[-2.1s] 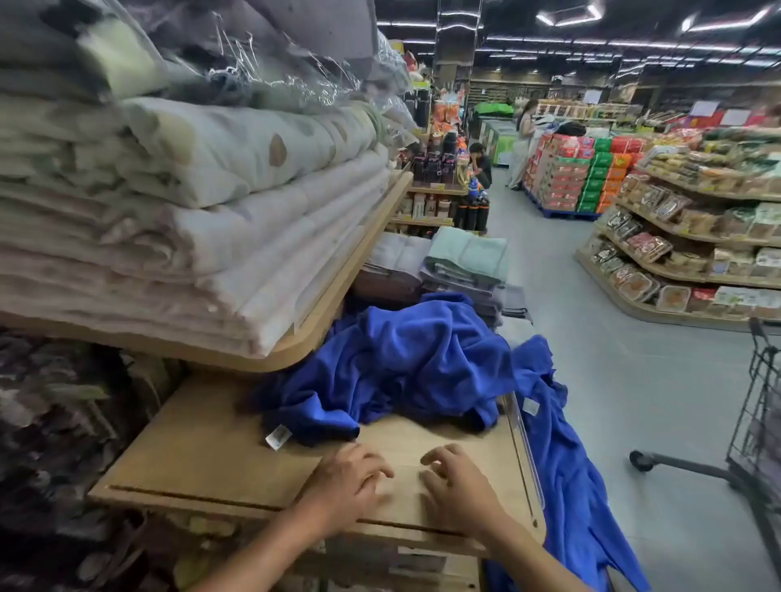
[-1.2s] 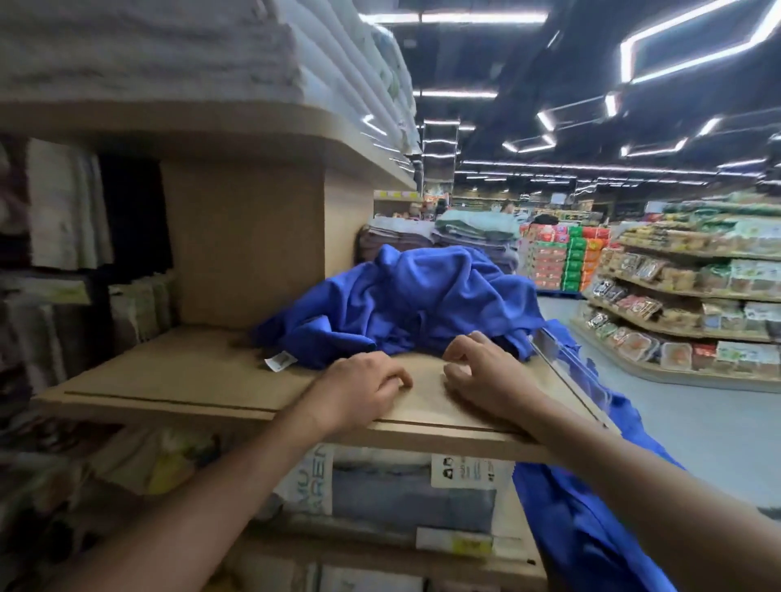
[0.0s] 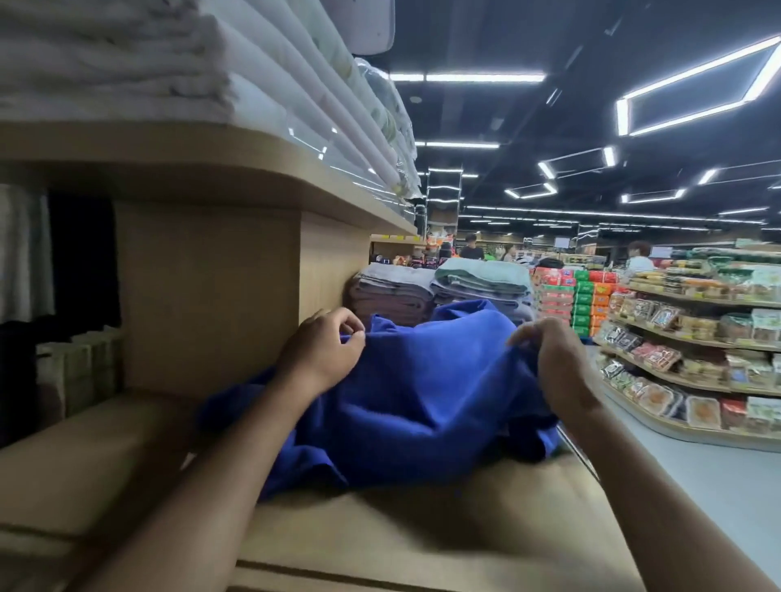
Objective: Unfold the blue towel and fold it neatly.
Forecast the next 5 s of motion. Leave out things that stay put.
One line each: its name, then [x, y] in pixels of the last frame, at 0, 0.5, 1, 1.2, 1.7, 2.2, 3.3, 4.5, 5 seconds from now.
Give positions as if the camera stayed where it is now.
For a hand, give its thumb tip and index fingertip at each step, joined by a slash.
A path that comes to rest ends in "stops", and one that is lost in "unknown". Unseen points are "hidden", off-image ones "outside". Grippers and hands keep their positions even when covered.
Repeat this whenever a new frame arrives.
blue towel: [415, 391] [367, 418] [417, 445] [423, 475] [462, 469] [456, 518] [396, 533] [399, 543] [400, 498]
left hand: [357, 332]/[359, 334] [300, 372]/[286, 367] [276, 413]/[268, 424] [321, 461]/[335, 444] [332, 493]/[353, 476] [370, 452]/[366, 472] [313, 390]/[292, 413] [427, 377]/[437, 397] [430, 361]/[445, 364]
right hand: [532, 325]/[507, 350] [415, 451]/[420, 451] [554, 435]/[548, 446] [476, 420]/[451, 412] [357, 464]/[355, 502] [473, 478]/[461, 487] [463, 515]/[448, 529] [471, 441]/[464, 441] [430, 339]/[447, 354]

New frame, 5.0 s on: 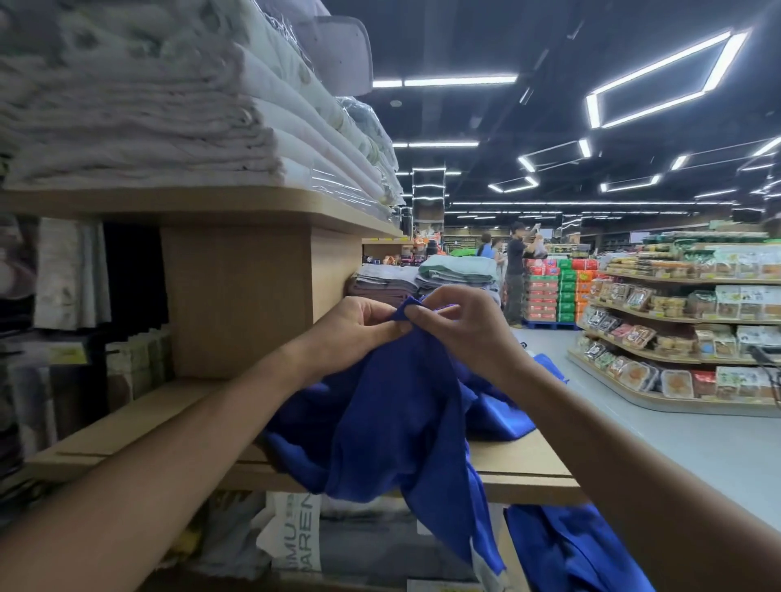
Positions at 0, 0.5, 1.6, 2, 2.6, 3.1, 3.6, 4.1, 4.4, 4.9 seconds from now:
blue towel: [397, 415] [387, 358] [393, 345] [377, 369] [341, 371] [359, 364] [385, 512] [398, 452] [403, 452] [404, 403]
left hand: [409, 325]/[420, 327] [373, 200]/[388, 217] [243, 163]/[259, 184] [207, 165]/[228, 181] [220, 171]/[233, 189] [187, 178]/[209, 183] [259, 359]/[266, 373] [304, 337]/[292, 362] [304, 348]/[288, 369] [313, 290]/[312, 294]
right hand: [409, 312]/[420, 320] [449, 315]/[468, 326] [557, 236]/[539, 237] [528, 236]/[509, 233] [517, 299]/[498, 297] [570, 228]/[554, 236] [506, 367]/[508, 368] [493, 364]/[480, 370] [490, 366]/[481, 369] [490, 303]/[489, 303]

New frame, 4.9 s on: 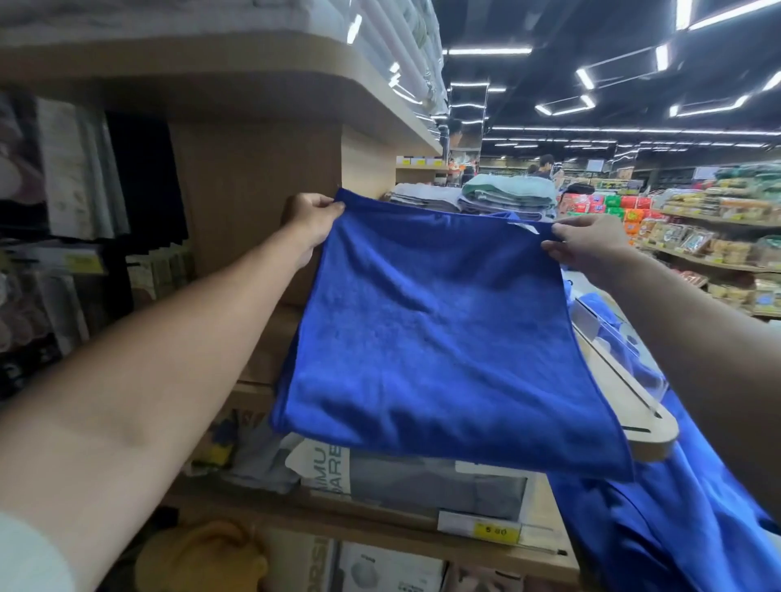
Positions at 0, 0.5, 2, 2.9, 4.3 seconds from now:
blue towel: [442, 336] [446, 349] [416, 412] [445, 398] [452, 368]
left hand: [343, 203]/[342, 208] [332, 226]/[332, 227] [264, 413]/[261, 426] [367, 392]/[370, 358] [443, 368]/[426, 335]
right hand: [554, 227]/[554, 226] [568, 250]/[560, 250] [452, 393]/[440, 374] [511, 396]/[496, 353] [546, 317]/[539, 334]

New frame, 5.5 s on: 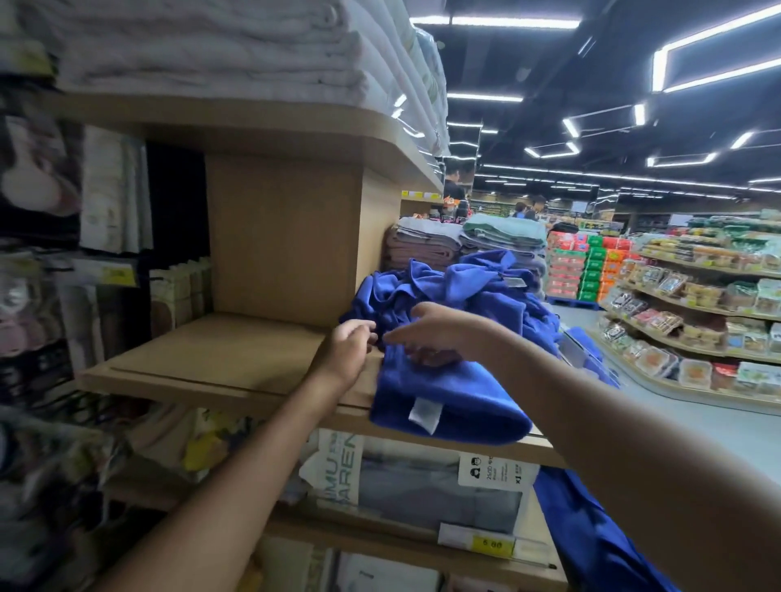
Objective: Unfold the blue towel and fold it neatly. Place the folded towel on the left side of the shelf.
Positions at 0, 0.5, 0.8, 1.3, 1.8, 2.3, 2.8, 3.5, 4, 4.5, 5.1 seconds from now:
blue towel: [445, 393] [443, 403] [458, 398] [397, 390] [222, 348] [215, 339] stops
blue towel: [476, 287] [476, 287] [476, 287] [476, 287] [476, 287] [455, 295] [478, 299] [472, 322] [461, 310] [488, 338] [478, 332]
left hand: [362, 330]/[379, 331] [426, 362]/[420, 346] [424, 362]/[423, 352] [450, 375]/[441, 350] [262, 333]/[261, 315] [366, 304]/[379, 300] [469, 283]/[459, 290] [455, 283]/[448, 272] [399, 241]/[424, 244] [439, 298]/[436, 302] [418, 302]/[401, 303]
right hand: [385, 341]/[405, 338] [445, 372]/[445, 347] [463, 359]/[454, 351] [480, 373]/[475, 364] [477, 378]/[474, 360] [487, 318]/[480, 306] [509, 271]/[501, 283] [498, 280]/[496, 287] [571, 255]/[557, 265] [526, 289]/[542, 240] [514, 283]/[565, 242]

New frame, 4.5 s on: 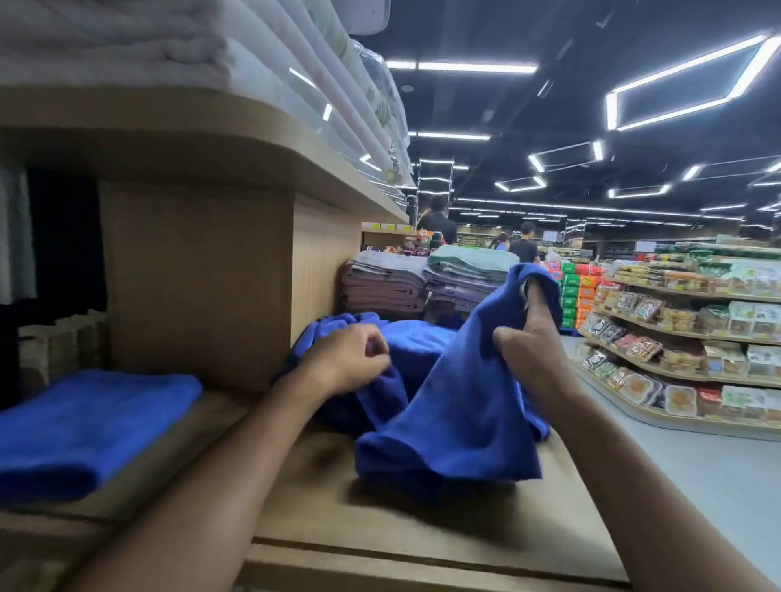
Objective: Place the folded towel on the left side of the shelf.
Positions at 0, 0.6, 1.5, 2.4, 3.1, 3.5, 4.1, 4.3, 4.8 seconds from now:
blue towel: [458, 397] [446, 388] [444, 394] [423, 407] [425, 404] [462, 350] [354, 370] [313, 372] [353, 418]
left hand: [393, 350]/[389, 355] [369, 355]/[350, 356] [390, 365]/[369, 384] [396, 313]/[409, 306] [424, 291]/[442, 300] [460, 126]/[477, 148] outside outside outside/[40, 46]
right hand: [499, 338]/[514, 275] [483, 330]/[542, 276] [504, 308]/[486, 290] [423, 347]/[424, 335] [435, 318]/[451, 324] [493, 221]/[489, 221] [596, 279]/[594, 305] [605, 341]/[607, 369] [754, 223]/[661, 220]

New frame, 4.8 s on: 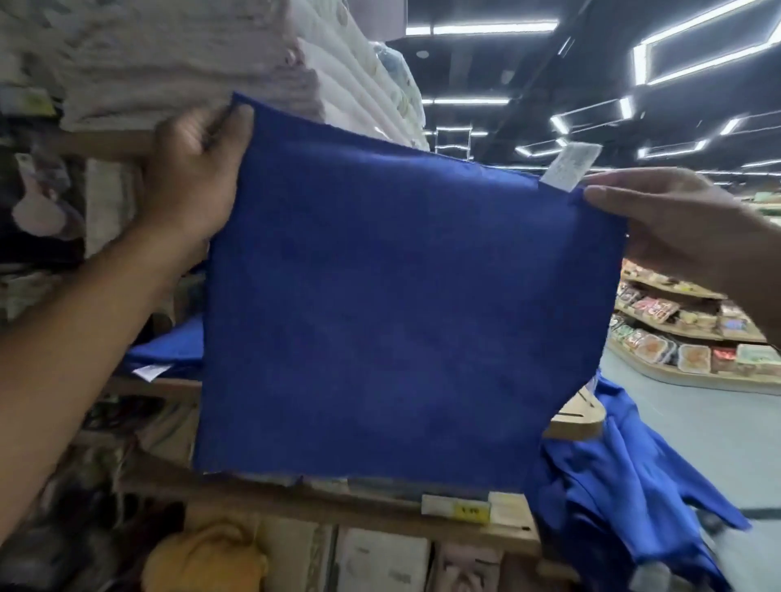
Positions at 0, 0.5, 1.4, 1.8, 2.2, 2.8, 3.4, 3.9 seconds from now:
blue towel: [397, 311] [414, 386] [418, 347] [411, 367] [397, 382] [423, 387] [433, 375] [430, 374]
left hand: [249, 103]/[270, 132] [309, 253]/[315, 271] [332, 243]/[334, 250] [288, 333]/[299, 329] [361, 336]/[373, 332] [372, 360]/[371, 341] [420, 365]/[412, 343] [420, 366]/[410, 344]
right hand: [595, 193]/[568, 191] [533, 294]/[525, 293] [509, 265]/[509, 269] [547, 365]/[541, 356] [403, 348]/[403, 344] [471, 378]/[490, 353] [509, 348]/[527, 351] [512, 337]/[515, 348]

